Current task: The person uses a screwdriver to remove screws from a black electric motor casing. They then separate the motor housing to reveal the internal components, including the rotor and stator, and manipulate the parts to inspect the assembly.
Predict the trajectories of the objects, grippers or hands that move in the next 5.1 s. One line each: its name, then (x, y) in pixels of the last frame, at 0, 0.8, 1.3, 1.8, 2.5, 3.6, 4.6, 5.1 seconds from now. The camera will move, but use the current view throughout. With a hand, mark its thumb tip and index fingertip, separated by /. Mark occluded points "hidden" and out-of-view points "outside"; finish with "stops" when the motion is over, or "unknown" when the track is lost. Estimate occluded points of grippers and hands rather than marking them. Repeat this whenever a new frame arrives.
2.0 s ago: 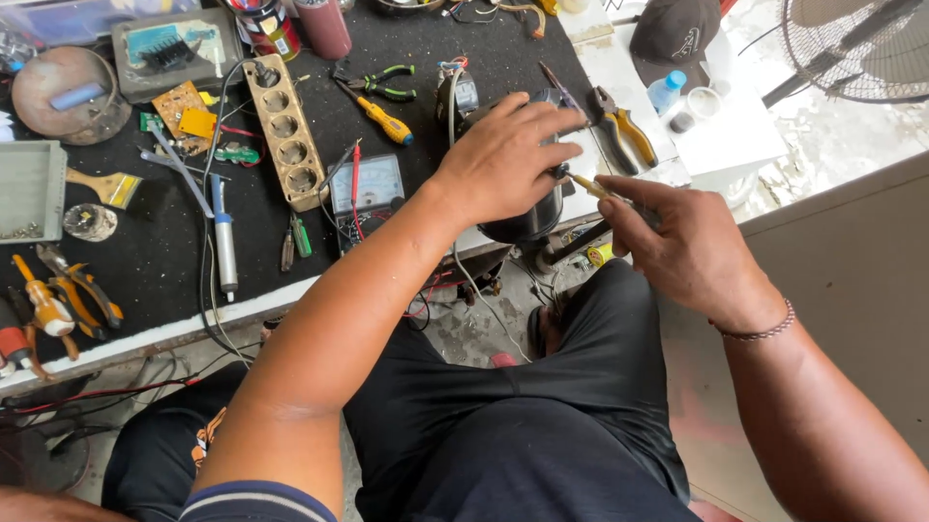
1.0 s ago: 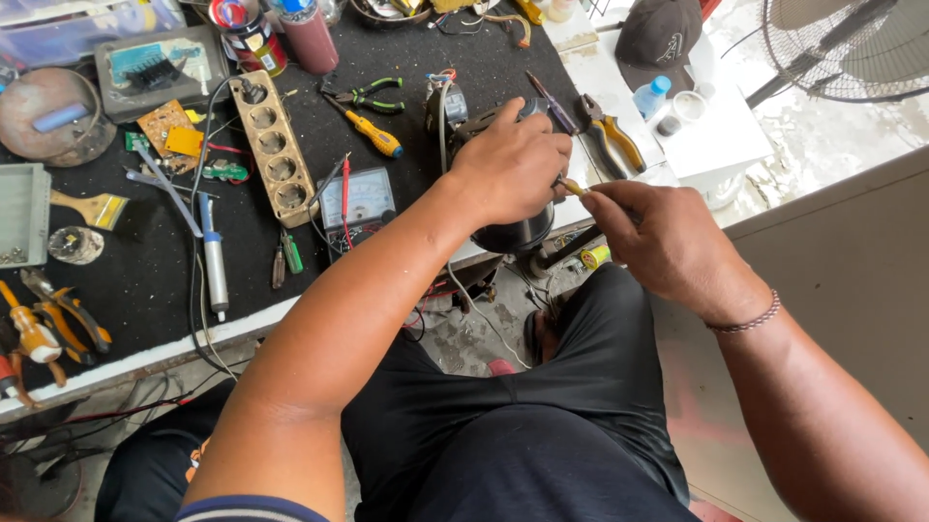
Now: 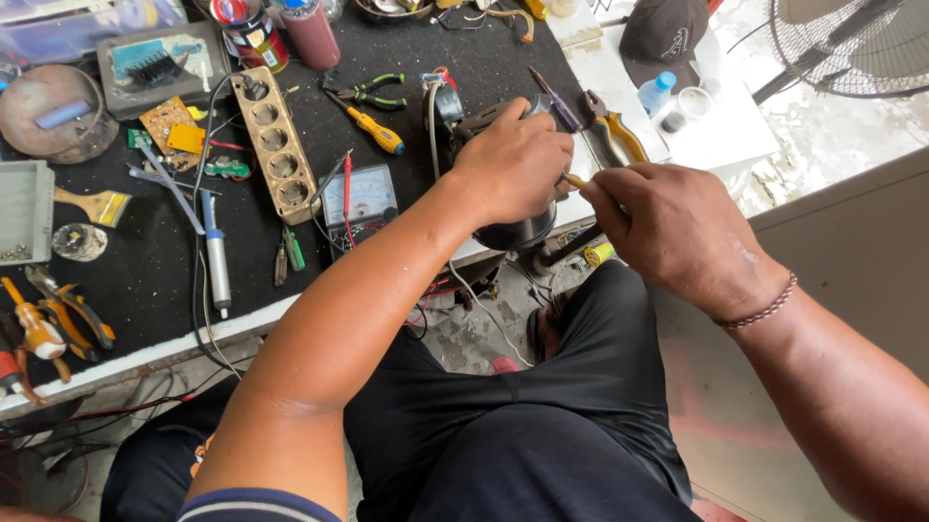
screwdriver with clear and yellow handle: (584, 186) (589, 183) (579, 186) (594, 183) (577, 178) (595, 185) (604, 189) (574, 194)
right hand: (588, 192)/(626, 216) (596, 199)/(628, 209) (570, 188)/(594, 215) (590, 195)/(605, 176) (603, 194)/(592, 193) (610, 193)/(606, 177) (659, 200)/(641, 171) (621, 221)/(613, 215)

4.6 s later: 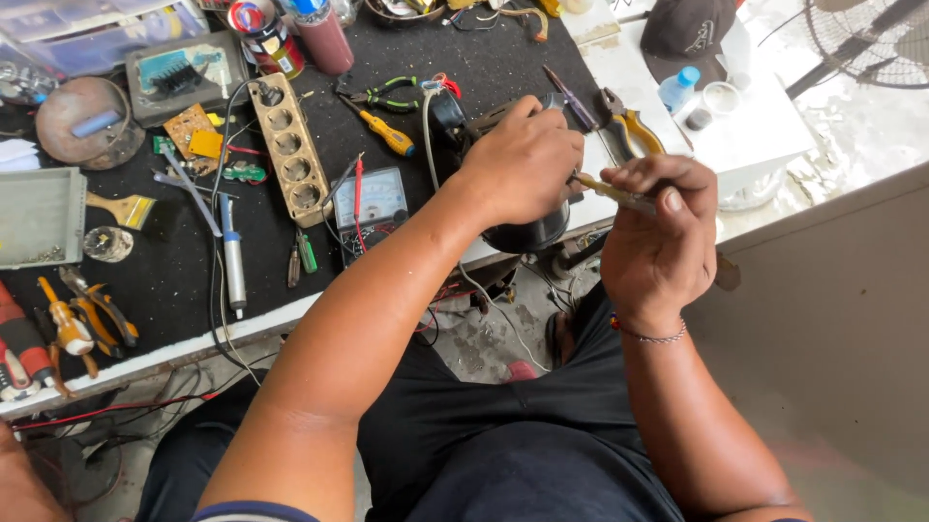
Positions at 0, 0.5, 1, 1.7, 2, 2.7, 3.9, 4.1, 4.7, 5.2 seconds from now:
screwdriver with clear and yellow handle: (613, 191) (579, 196) (574, 182) (609, 205) (615, 201) (601, 200) (602, 197) (596, 194) (596, 189) (586, 191)
right hand: (671, 202)/(652, 171) (630, 224)/(622, 219) (646, 222)/(629, 202) (616, 231)/(661, 217) (626, 213)/(652, 199) (608, 221)/(609, 189) (598, 210)/(636, 236) (597, 204)/(637, 229) (599, 200)/(636, 201) (613, 211)/(625, 223)

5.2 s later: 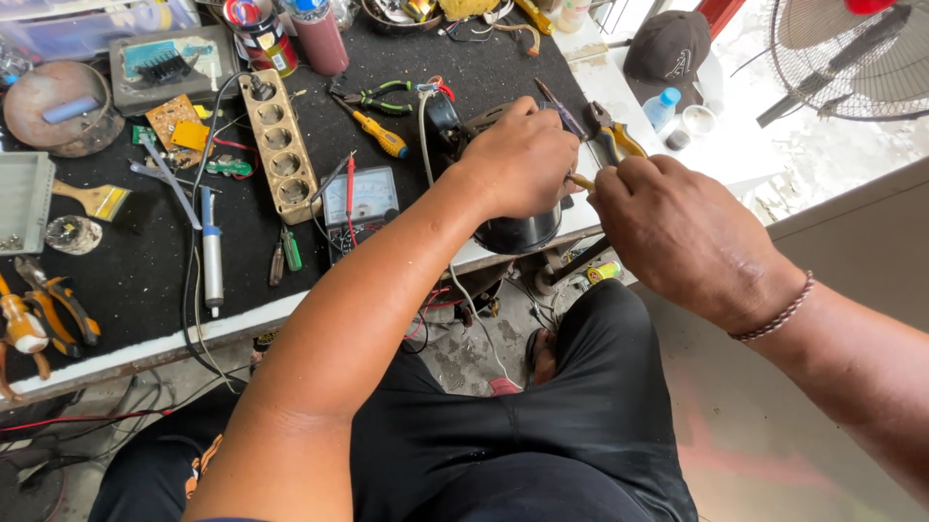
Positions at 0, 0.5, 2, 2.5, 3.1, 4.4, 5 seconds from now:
right hand: (614, 205)/(626, 217) (588, 207)/(609, 187) (609, 197)/(595, 207) (611, 202)/(600, 205) (582, 183)/(593, 185) (598, 187)/(644, 229) (583, 201)/(628, 213)

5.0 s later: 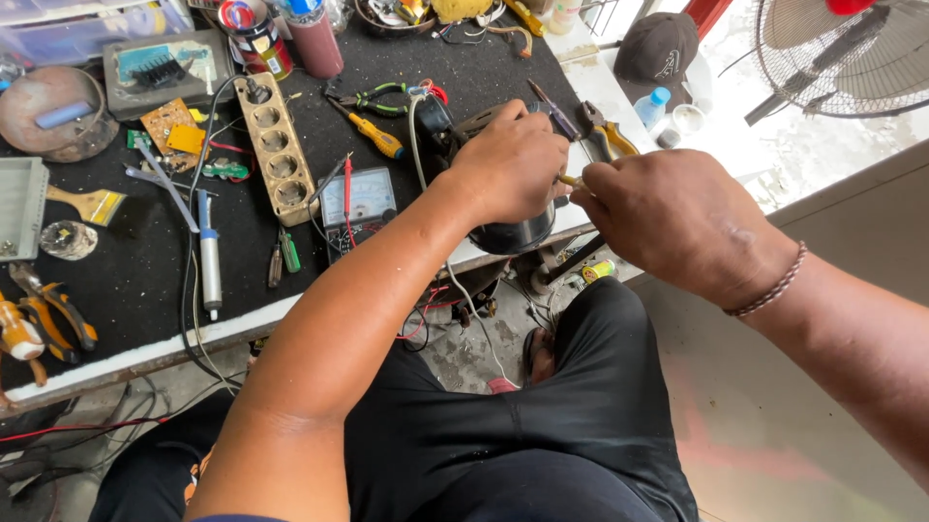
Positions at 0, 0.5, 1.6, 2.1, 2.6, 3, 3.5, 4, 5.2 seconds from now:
right hand: (577, 196)/(621, 207) (579, 190)/(626, 218) (584, 197)/(607, 214) (601, 186)/(595, 201) (580, 189)/(595, 205) (577, 198)/(582, 184) (592, 196)/(599, 197) (588, 196)/(573, 183) (585, 188)/(610, 201)

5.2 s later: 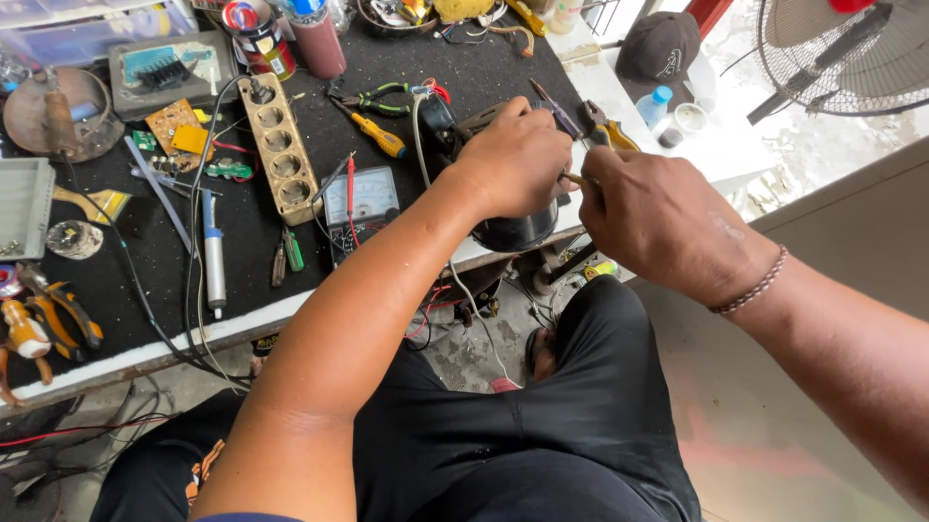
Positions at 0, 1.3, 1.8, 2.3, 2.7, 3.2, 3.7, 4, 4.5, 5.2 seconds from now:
screwdriver with clear and yellow handle: (584, 181) (607, 199) (616, 195) (641, 207) (647, 224) (623, 227) (654, 227) (631, 235) (609, 231) (592, 219)
black electric motor: (502, 184) (502, 181) (503, 182) (500, 186) (504, 186) (521, 187) stops
left hand: (574, 188)/(554, 175) (555, 193)/(552, 179) (549, 179)/(574, 152) (558, 192)/(575, 152) (553, 197)/(563, 147) (551, 199)/(560, 152) (549, 196)/(558, 154) (545, 198)/(555, 153) (554, 199)/(561, 152) (555, 196)/(563, 149)
right hand: (588, 186)/(613, 199) (598, 206)/(589, 181) (610, 208)/(601, 177) (643, 220)/(635, 190) (655, 236)/(654, 221) (623, 238)/(623, 221) (665, 233)/(665, 221) (636, 244)/(631, 231) (605, 242)/(613, 226) (588, 222)/(595, 212)

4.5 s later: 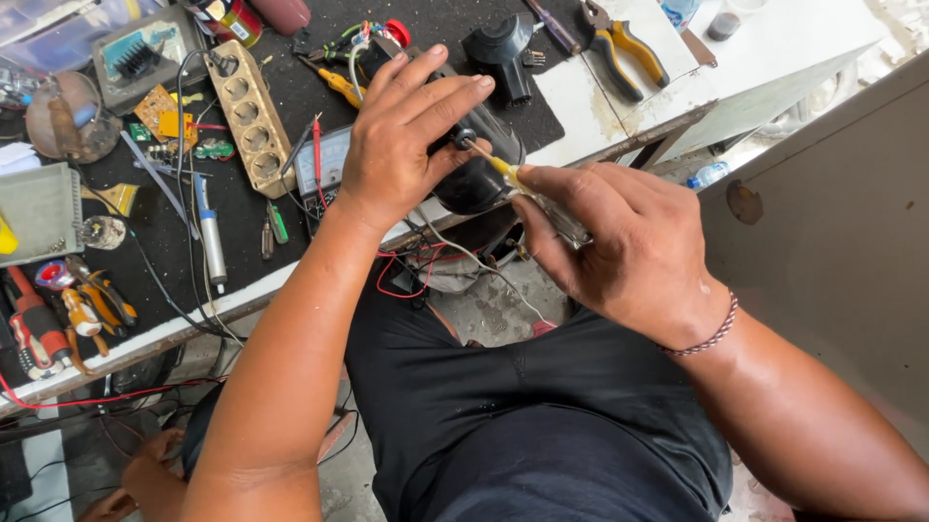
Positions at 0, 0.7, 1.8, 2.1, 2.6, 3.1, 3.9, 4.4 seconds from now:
screwdriver with clear and yellow handle: (523, 184) (509, 170) (512, 166) (524, 157) (517, 154) (534, 157) (541, 182) (578, 177)
left hand: (485, 146)/(489, 85) (481, 143)/(493, 80) (482, 137)/(495, 97) (483, 131)/(494, 109) (494, 132)/(498, 105) (491, 139)/(491, 111) (484, 141)/(480, 116) (488, 140)/(482, 115)
right hand: (521, 198)/(525, 178) (505, 174)/(511, 161) (506, 179)/(522, 153) (513, 168)/(535, 145) (517, 172)/(528, 147) (535, 182)/(537, 152) (532, 201)/(542, 174) (589, 176)/(588, 171)

